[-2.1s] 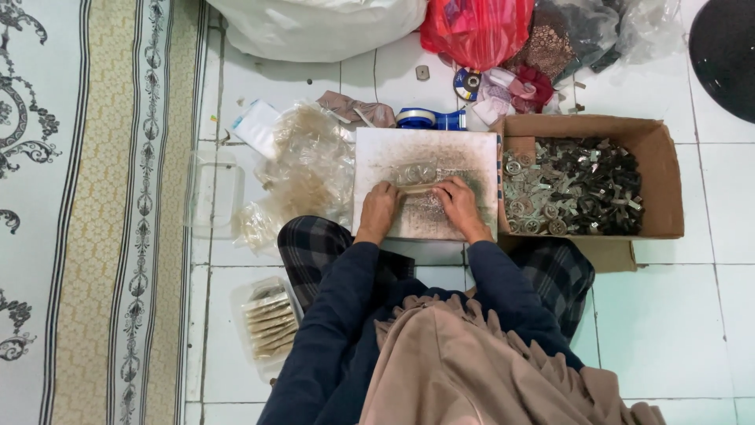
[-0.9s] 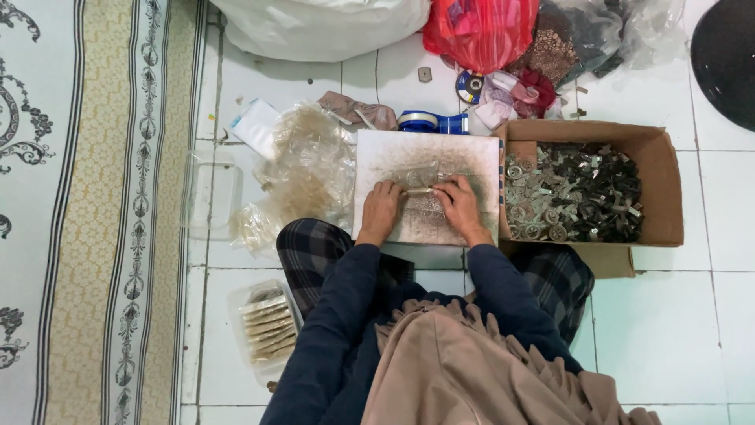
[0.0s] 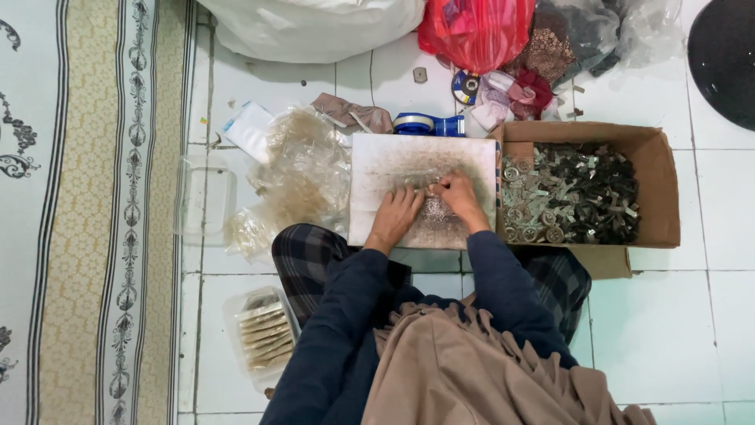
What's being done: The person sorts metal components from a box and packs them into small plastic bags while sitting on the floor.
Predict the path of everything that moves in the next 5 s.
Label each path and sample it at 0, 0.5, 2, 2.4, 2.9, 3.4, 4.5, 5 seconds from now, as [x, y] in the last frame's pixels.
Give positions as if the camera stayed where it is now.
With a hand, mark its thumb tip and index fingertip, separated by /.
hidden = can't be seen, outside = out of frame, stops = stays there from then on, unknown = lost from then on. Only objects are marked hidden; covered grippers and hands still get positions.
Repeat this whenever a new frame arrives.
left hand: [416, 202]/[421, 191] [421, 217]/[424, 195] stops
right hand: [430, 188]/[440, 190] [438, 175]/[442, 173] [452, 129]/[449, 127] [470, 123]/[473, 108] [469, 129]/[477, 114] [478, 117]/[485, 104] [409, 193]/[400, 157] [417, 192]/[422, 135]

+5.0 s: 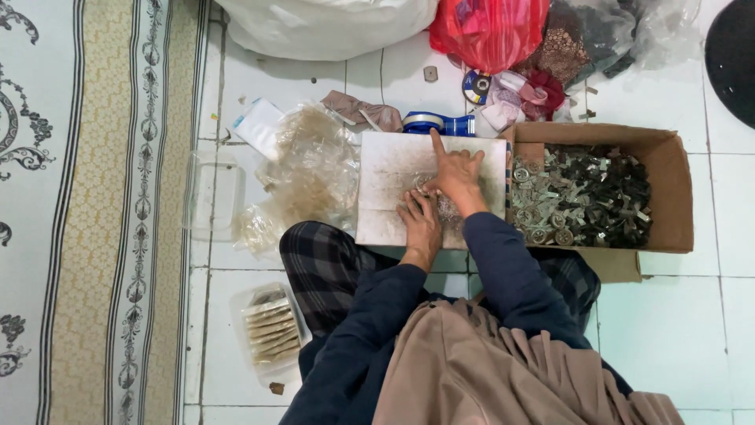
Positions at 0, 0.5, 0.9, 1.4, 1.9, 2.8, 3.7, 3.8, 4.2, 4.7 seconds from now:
rolled clear plastic packet of metal parts: [425, 191] [431, 191] [427, 193] [361, 201] [243, 309] [273, 297] [262, 297] stops
left hand: [434, 216]/[430, 195] [419, 208]/[425, 188] [414, 196]/[414, 193] [354, 201]/[352, 195] [240, 316]/[236, 312] [265, 306]/[268, 310] [417, 211]/[420, 204] [418, 205]/[421, 197] [404, 135]/[386, 122] [401, 121]/[395, 128]
right hand: [425, 190]/[432, 132] [435, 196]/[446, 173] [434, 198]/[435, 188] [369, 205]/[365, 199] [247, 308]/[244, 306] [281, 302]/[282, 299] [432, 199]/[428, 190] stops

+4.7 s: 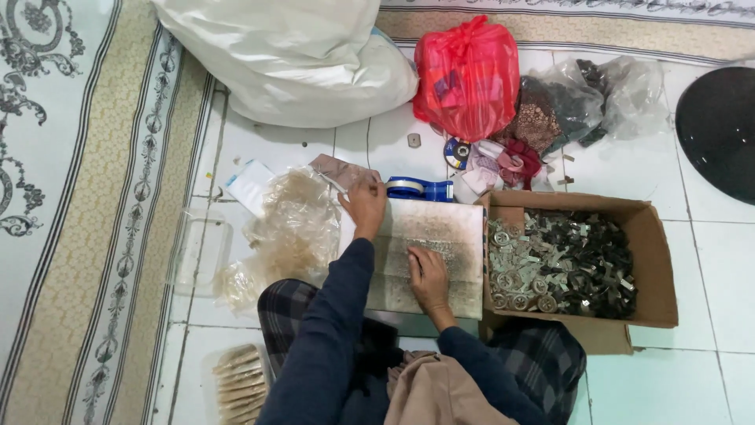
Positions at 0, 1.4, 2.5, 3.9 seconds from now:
pinkish-brown cloth rag: [348, 176] [375, 258] [382, 254] [349, 171]
left hand: [382, 183]/[377, 189] [367, 259]/[381, 252] [379, 250]/[382, 255] [382, 192]/[380, 184]
right hand: [410, 256]/[408, 248] [373, 310]/[371, 291] [377, 287]/[379, 259] [425, 223]/[433, 208]

